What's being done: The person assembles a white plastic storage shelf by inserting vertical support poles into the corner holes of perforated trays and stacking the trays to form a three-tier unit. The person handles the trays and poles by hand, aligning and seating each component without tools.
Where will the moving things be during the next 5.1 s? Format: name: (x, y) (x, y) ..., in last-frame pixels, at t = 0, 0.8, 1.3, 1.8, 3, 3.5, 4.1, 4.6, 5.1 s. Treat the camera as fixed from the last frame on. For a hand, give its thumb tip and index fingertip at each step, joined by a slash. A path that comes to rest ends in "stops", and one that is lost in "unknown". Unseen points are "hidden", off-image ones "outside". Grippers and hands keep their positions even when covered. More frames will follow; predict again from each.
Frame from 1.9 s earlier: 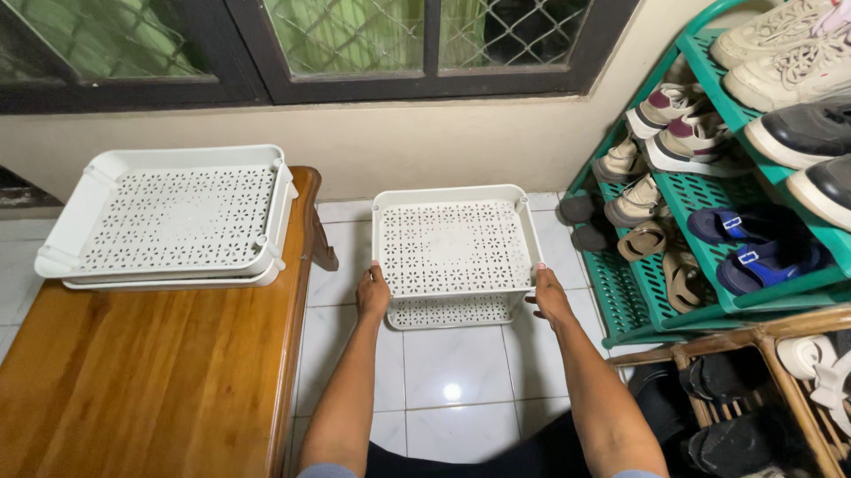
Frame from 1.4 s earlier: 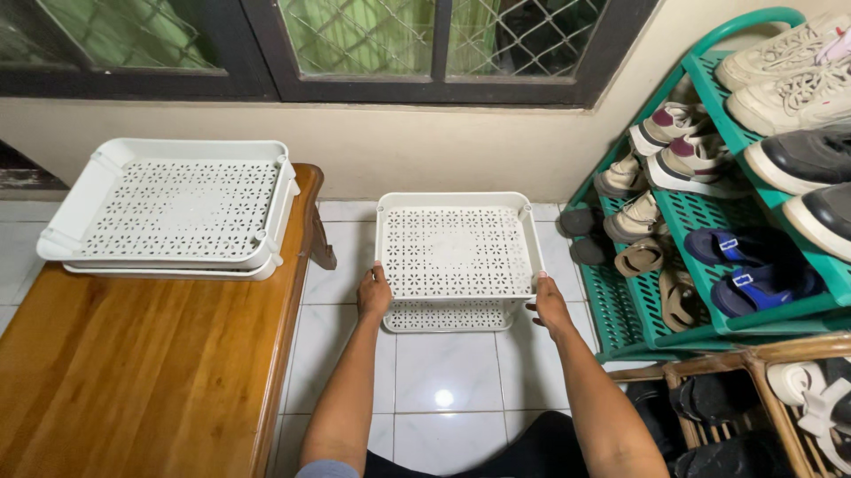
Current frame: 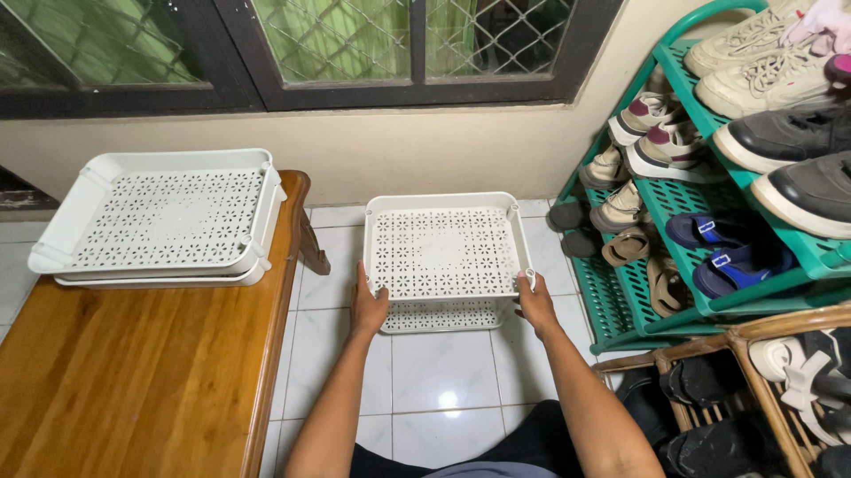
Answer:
left hand: (384, 289)/(358, 260) (415, 302)/(370, 265) (420, 305)/(369, 257) (422, 307)/(373, 251) unknown
right hand: (521, 275)/(526, 272) (497, 287)/(524, 262) (493, 285)/(522, 259) (494, 279)/(521, 251) (497, 301)/(501, 290) (476, 305)/(479, 295) (450, 303)/(453, 290) (222, 412)/(213, 379) outside

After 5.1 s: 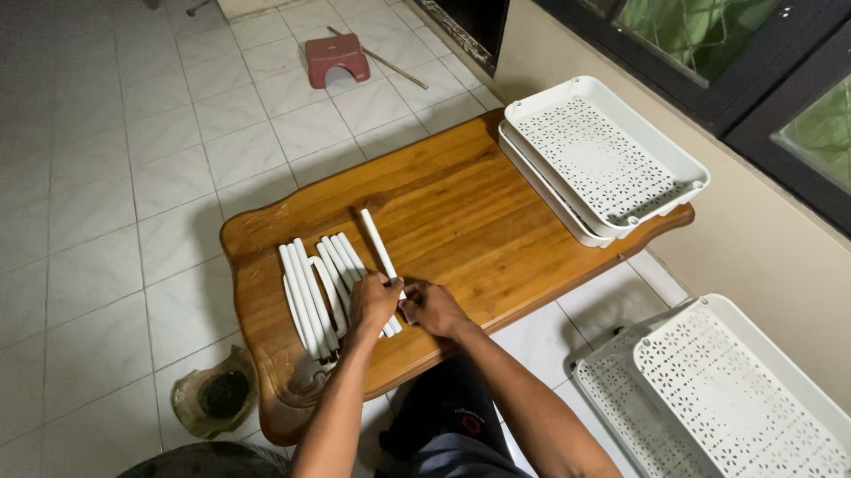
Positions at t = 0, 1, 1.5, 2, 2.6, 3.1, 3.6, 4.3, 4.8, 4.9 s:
white plastic pole: (386, 263) (403, 257) (532, 242) (625, 278) (640, 289) (669, 311) (793, 422) outside outside outside
white plastic pole: (359, 268) (380, 270) (517, 246) (515, 259) (477, 259) (517, 273) stops
left hand: (403, 278)/(394, 286) (393, 281)/(382, 287) (510, 260)/(508, 252) (505, 266)/(497, 254) (468, 270)/(451, 262) (648, 308)/(651, 291) (788, 422)/(794, 406) outside outside outside
right hand: (401, 304)/(405, 295) (417, 294)/(419, 291) (526, 295)/(525, 286) (601, 327)/(600, 315) (611, 335)/(613, 324) (637, 359)/(639, 344) (734, 430)/(752, 420) outside outside outside

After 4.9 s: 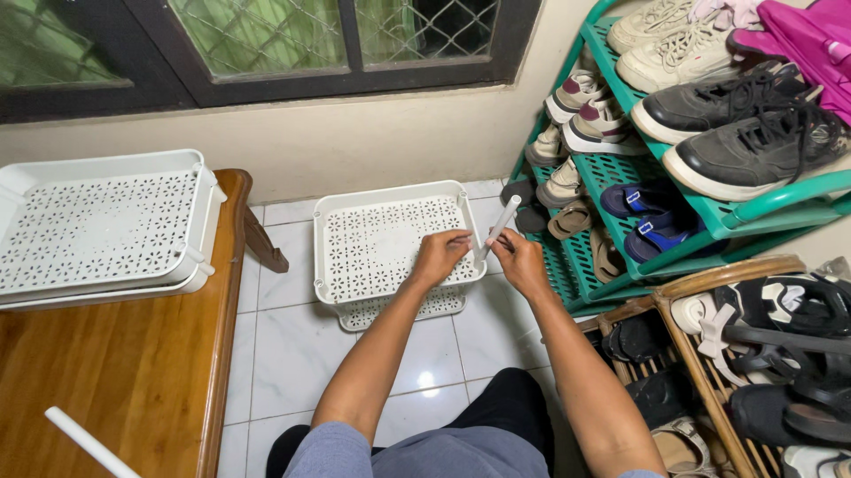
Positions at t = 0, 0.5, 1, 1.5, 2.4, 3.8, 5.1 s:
white plastic pole: (90, 443) (90, 443) (90, 443) (90, 443) outside (323, 280) (302, 253)
left hand: (471, 246)/(470, 232) (479, 260)/(479, 245) (484, 258)/(482, 250) (412, 283)/(402, 265) (121, 445)/(97, 464) (329, 306)/(323, 291) (316, 276)/(313, 268)
right hand: (490, 242)/(493, 232) (486, 239)/(490, 231) (488, 240)/(491, 232) (496, 264)/(508, 248) (298, 352)/(299, 343) (333, 280)/(330, 268) (306, 259)/(304, 247)

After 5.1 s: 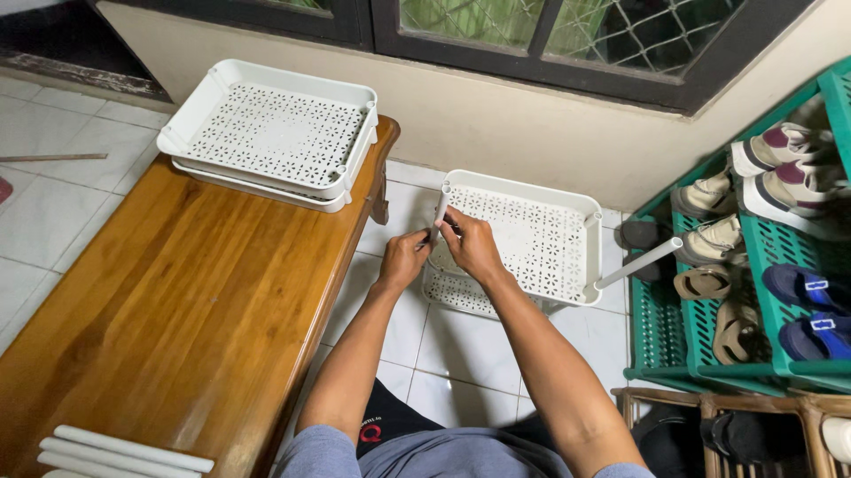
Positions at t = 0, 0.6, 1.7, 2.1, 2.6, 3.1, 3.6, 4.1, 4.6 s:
white plastic pole: (133, 449) (133, 449) (133, 449) (133, 449) (133, 449) (121, 449) (140, 398) (232, 332) (407, 250)
left hand: (432, 242)/(432, 234) (431, 243)/(431, 234) (262, 327)/(244, 311) (131, 454)/(106, 450) outside outside (130, 451)/(123, 449) (208, 323)/(211, 312) (406, 251)/(404, 238)
right hand: (438, 224)/(439, 211) (439, 222)/(439, 210) (304, 293)/(309, 280) (184, 390)/(185, 366) (152, 461)/(157, 439) (156, 465)/(162, 441) (173, 410)/(175, 411) (269, 359)/(259, 351) (408, 286)/(409, 264)

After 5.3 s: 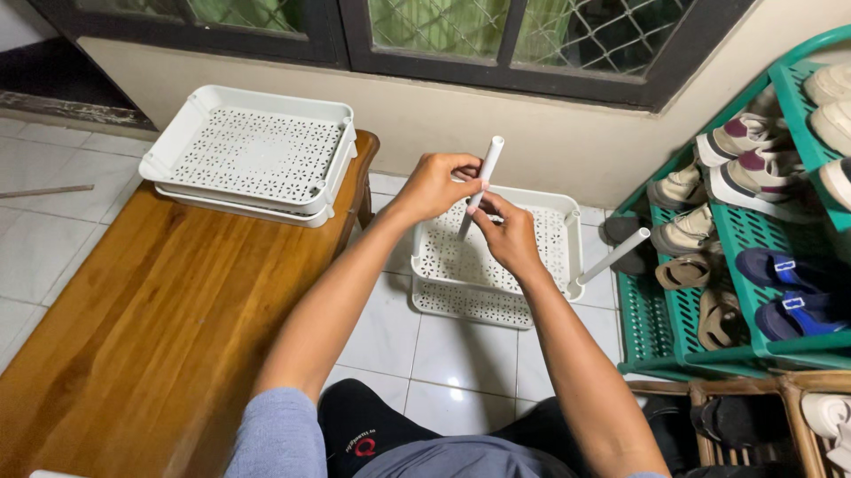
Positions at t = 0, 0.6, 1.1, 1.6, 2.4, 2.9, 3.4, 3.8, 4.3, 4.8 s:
white plastic pole: (480, 187) (442, 157) (430, 152) stops
left hand: (482, 184)/(481, 168) (442, 154)/(440, 141) (432, 148)/(428, 135) (434, 144)/(430, 133) (437, 144)/(434, 133) (437, 147)/(435, 141) (439, 147)/(434, 143) (431, 156)/(422, 142) (381, 253)/(378, 244) (271, 315)/(260, 305)
right hand: (470, 212)/(472, 197) (447, 194)/(450, 178) (453, 252)/(452, 242) (454, 253)/(455, 243) (454, 252)/(453, 242) (455, 253)/(454, 244) (457, 254)/(457, 245) (456, 255)/(457, 247) (447, 254)/(451, 240) (326, 288)/(328, 270)

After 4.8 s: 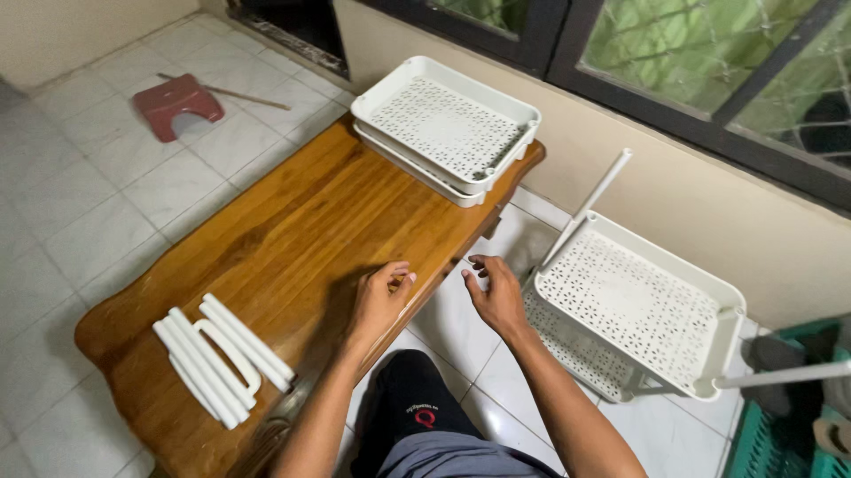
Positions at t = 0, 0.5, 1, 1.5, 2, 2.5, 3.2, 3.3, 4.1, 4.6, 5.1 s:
white plastic pole: (250, 337) (250, 337) (250, 337) (246, 328) (285, 285) (381, 259) (558, 304) (594, 309) (690, 388) (850, 407) (839, 327)
left hand: (413, 276)/(406, 263) (280, 336)/(270, 331) (240, 376)/(236, 365) (244, 368)/(239, 357) (275, 308)/(267, 305) (369, 246)/(372, 237) (567, 306)/(568, 293) (601, 317)/(602, 304) (650, 337)/(654, 320) (679, 351)/(684, 342) (667, 353)/(665, 337)
right hand: (465, 274)/(472, 259) (315, 333)/(320, 313) (267, 370)/(279, 347) (268, 361)/(272, 335) (321, 319)/(317, 320) (411, 314)/(408, 306) (546, 333)/(555, 317) (577, 339)/(587, 325) (679, 403)/(693, 388) (797, 405)/(815, 399) (809, 327)/(812, 330)

